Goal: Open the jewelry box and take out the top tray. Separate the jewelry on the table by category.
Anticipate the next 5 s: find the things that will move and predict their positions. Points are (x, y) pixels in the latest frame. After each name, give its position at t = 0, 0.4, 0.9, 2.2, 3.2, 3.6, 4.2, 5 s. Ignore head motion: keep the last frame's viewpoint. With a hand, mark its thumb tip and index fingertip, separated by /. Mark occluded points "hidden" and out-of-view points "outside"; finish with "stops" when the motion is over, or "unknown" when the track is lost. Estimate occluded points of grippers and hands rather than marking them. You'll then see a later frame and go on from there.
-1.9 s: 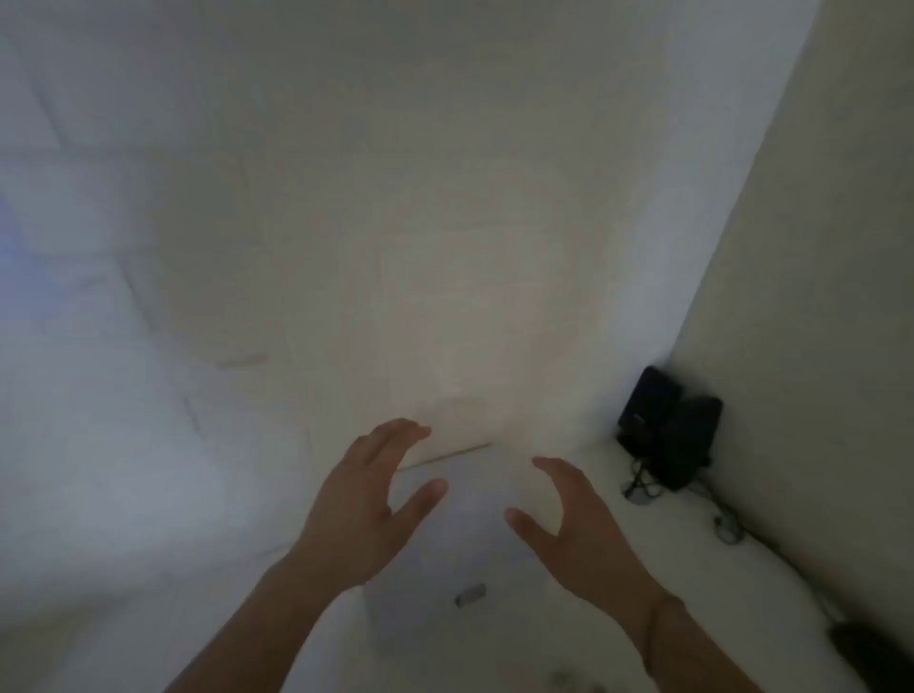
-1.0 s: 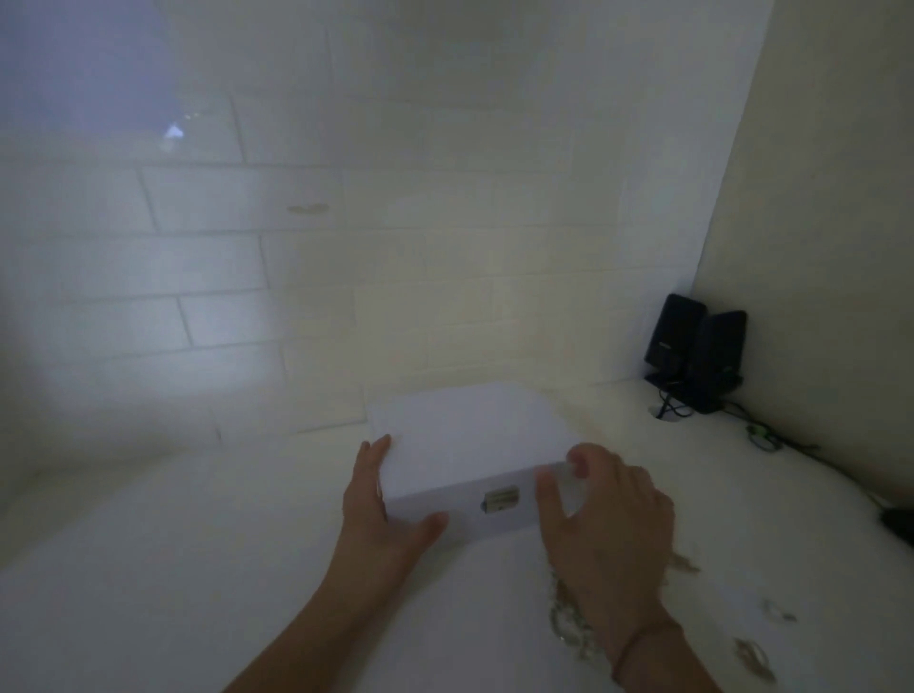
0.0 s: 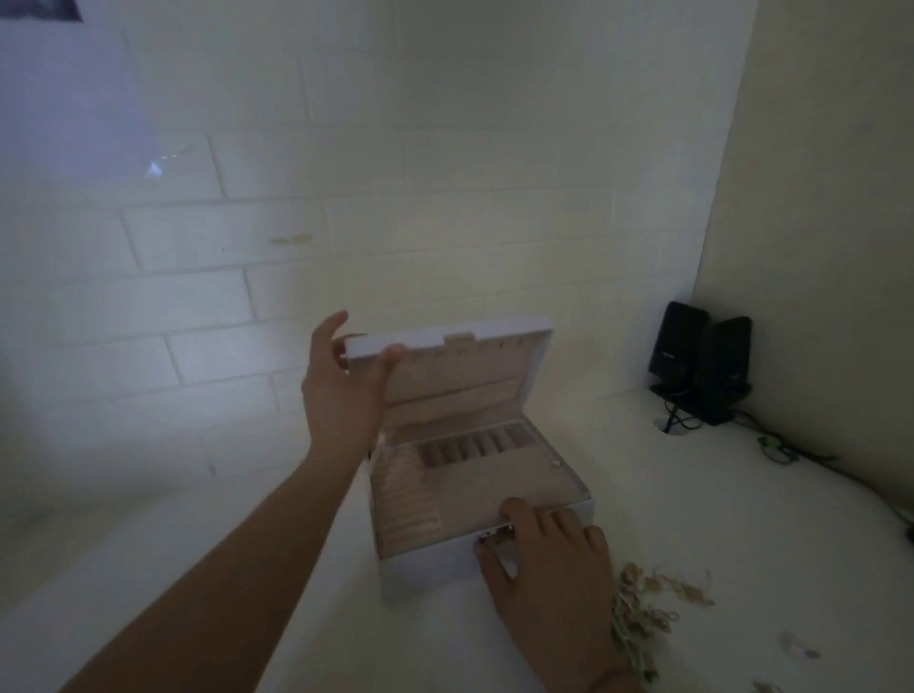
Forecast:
divided jewelry tray: (474, 483) (474, 483) (479, 481) (473, 441) (709, 488) (692, 497) stops
tangle of mixed gold jewelry: (640, 617) (640, 617) (640, 617) (640, 617) (640, 617) (620, 613) (690, 673) outside
mint green cord necklace: hidden hidden hidden hidden (607, 625) (619, 619) outside outside
left hand: (398, 340)/(346, 311) (371, 389)/(356, 359) (428, 463)/(430, 467) (400, 368)/(423, 348) (536, 543)/(545, 507) (665, 653)/(621, 545) outside/(720, 617) (691, 681)/(681, 641)
right hand: (480, 546)/(499, 522) (479, 548)/(500, 527) (481, 550)/(501, 526) (570, 474)/(604, 455) (793, 506)/(803, 503) (820, 510)/(818, 510) (751, 690)/(703, 604) outside

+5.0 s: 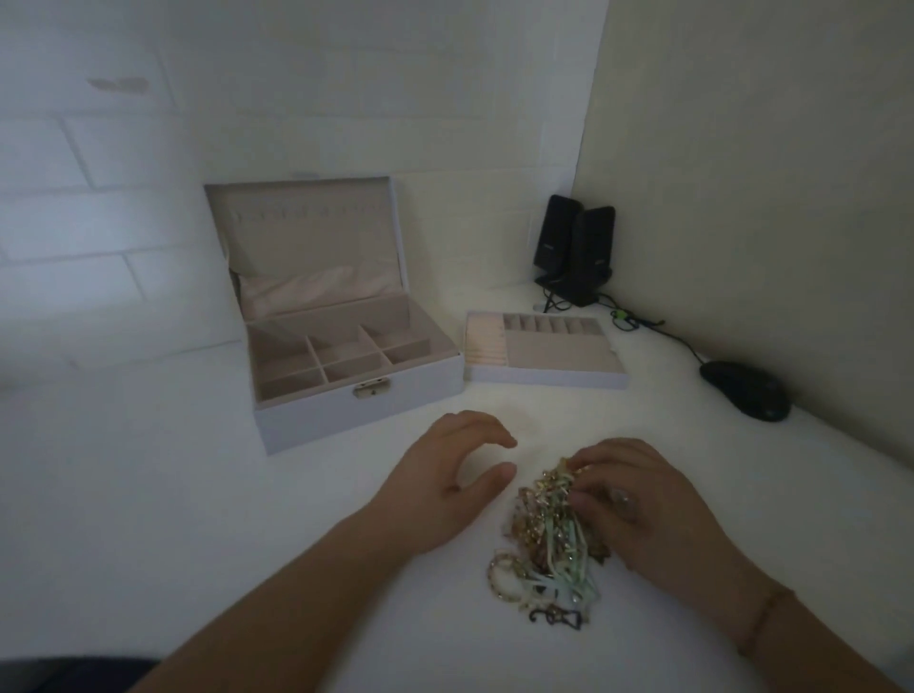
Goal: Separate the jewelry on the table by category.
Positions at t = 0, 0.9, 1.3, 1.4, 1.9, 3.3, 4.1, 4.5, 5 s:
mint green cord necklace: (563, 536) (561, 501) (521, 440) (525, 442) (566, 434) (558, 491) (550, 503) (552, 485) (620, 416)
left hand: (512, 458)/(512, 438) (522, 461)/(537, 462) (533, 474)/(534, 473) (529, 463)/(528, 475) (540, 488)/(539, 482) (505, 496)/(528, 496) (501, 499)/(524, 497) (506, 499)/(538, 495) (505, 496)/(540, 498)
right hand: (571, 495)/(568, 496) (562, 451)/(550, 447) (529, 389)/(522, 397) (522, 392)/(522, 402) (559, 374)/(554, 379) (563, 487)/(560, 481) (544, 498)/(530, 489) (546, 461)/(551, 468) (685, 340)/(674, 361)

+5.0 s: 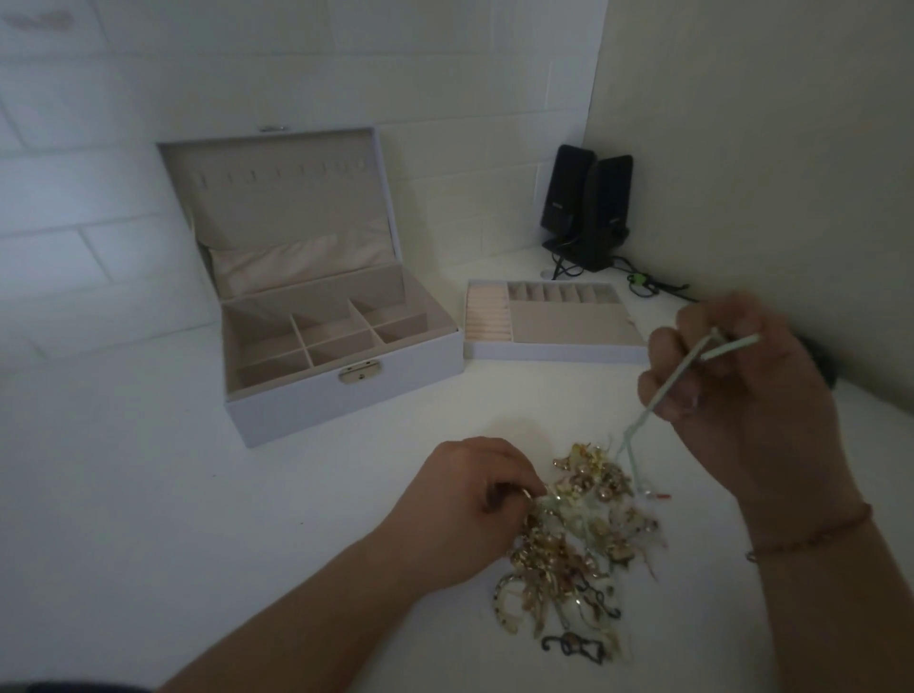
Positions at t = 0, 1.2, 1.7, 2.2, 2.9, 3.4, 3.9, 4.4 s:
mint green cord necklace: (650, 412) hidden hidden (372, 439) stops

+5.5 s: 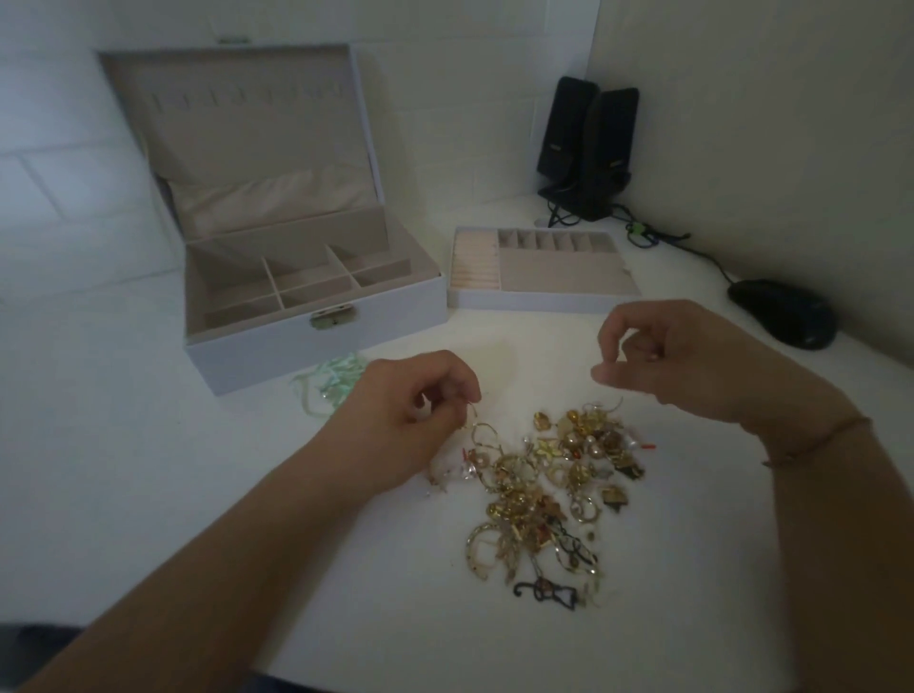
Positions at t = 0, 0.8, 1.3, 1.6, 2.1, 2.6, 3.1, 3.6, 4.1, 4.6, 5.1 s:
pale pink dangling earring: hidden hidden (568, 446) (605, 364) (537, 380) (506, 386) (463, 370) (390, 357) (386, 349) (416, 367) (436, 371)
pale pink dangling earring: (437, 481) (437, 481) (437, 481) (437, 481) (437, 481) (437, 481) (437, 481) (437, 481) (425, 475) (446, 411) (481, 370)
gold open hoop earring: (486, 549) (486, 549) (449, 510) stops
left hand: (456, 399)/(476, 402) (504, 481)/(516, 432) (444, 463)/(511, 438) (447, 388)/(475, 383) (515, 397)/(509, 385) (463, 374)/(485, 366) (445, 328)/(450, 314) (390, 290)/(399, 283) (384, 286)/(399, 283) (423, 311)/(434, 300) (446, 333)/(455, 323)
right hand: (587, 370)/(607, 367) (573, 405)/(552, 391) (575, 416)/(561, 409) (621, 353)/(593, 334) (532, 378)/(519, 362) (550, 421)/(528, 375) (499, 424)/(482, 398) (433, 467)/(408, 437) (430, 474)/(421, 460) (465, 389)/(446, 372) (490, 341)/(479, 323)

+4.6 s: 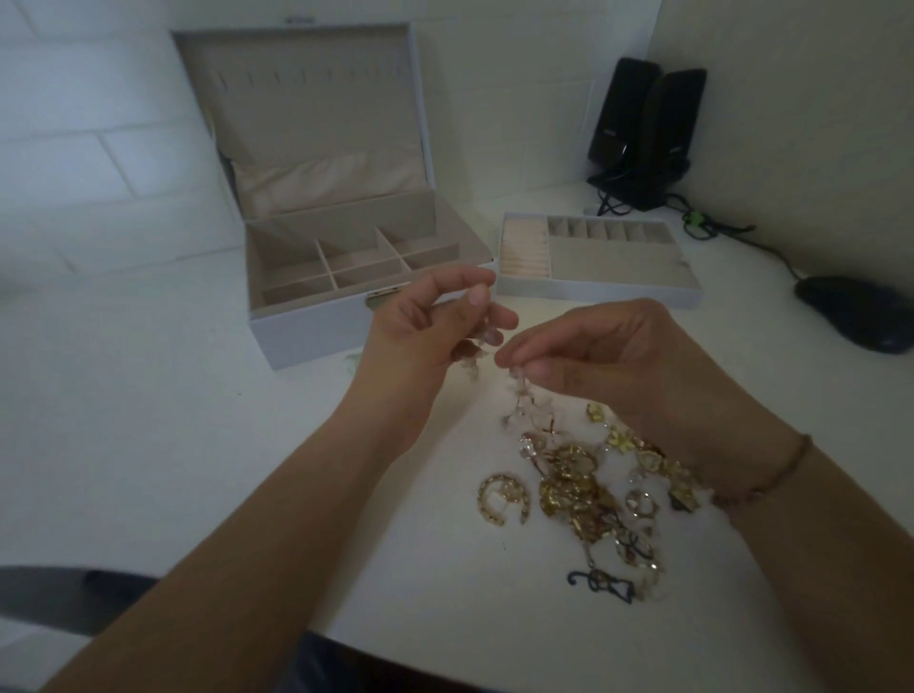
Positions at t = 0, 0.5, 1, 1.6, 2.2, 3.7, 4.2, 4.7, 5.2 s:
pale pink dangling earring: (476, 350) (497, 354) (514, 373) (505, 312) (496, 346) hidden hidden hidden hidden
pale pink dangling earring: (517, 393) (552, 354) (537, 364) (517, 312) (504, 349) hidden hidden hidden hidden
gold spiral earring: (543, 417) (543, 417) (543, 417) (543, 417) (543, 417) (566, 356) (542, 353) (551, 356) (549, 328)
gold spiral earring: hidden hidden hidden hidden hidden hidden (627, 537) (638, 361) (582, 349)
left hand: (485, 293)/(496, 283) (509, 317)/(517, 307) (534, 349)/(535, 326) (519, 289)/(521, 282) (490, 338)/(501, 331) (555, 318)/(557, 324) (531, 305)/(540, 311) (541, 310)/(545, 307) (546, 337)/(544, 312)
right hand: (531, 373)/(510, 355) (556, 326)/(545, 307) (538, 328)/(542, 314) (636, 263)/(626, 268) (570, 405)/(537, 395) (675, 398)/(659, 385) (587, 549)/(599, 523) (612, 389)/(610, 384) (572, 311)/(578, 305)

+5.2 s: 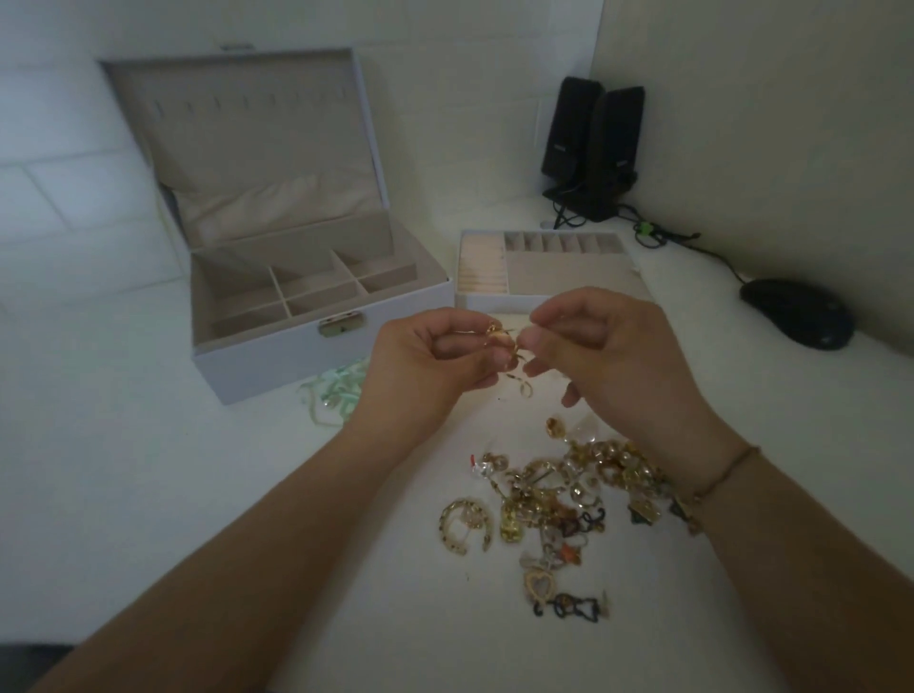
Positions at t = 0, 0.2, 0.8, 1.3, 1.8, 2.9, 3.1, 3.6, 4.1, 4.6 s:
gold spiral earring: (503, 347) (487, 350) (473, 328) (512, 347) (507, 339) (503, 347) stops
gold spiral earring: (521, 376) (497, 381) (485, 356) (518, 353) (529, 347) (529, 335) stops
left hand: (501, 356)/(498, 331) (494, 348)/(491, 328) (488, 346)/(486, 302) (497, 334)/(487, 321) (498, 356)/(497, 306) (450, 366)/(459, 346) (444, 362)/(451, 341) (466, 367)/(474, 337) (463, 393)/(454, 396) (476, 507)/(459, 492)
right hand: (523, 330)/(529, 324) (501, 359)/(511, 346) (500, 356)/(486, 325) (502, 365)/(490, 336) (519, 369)/(520, 321) (536, 351)/(532, 318) (522, 370)/(510, 344) (526, 386)/(503, 351) (544, 464)/(531, 457) (531, 470)/(533, 458)

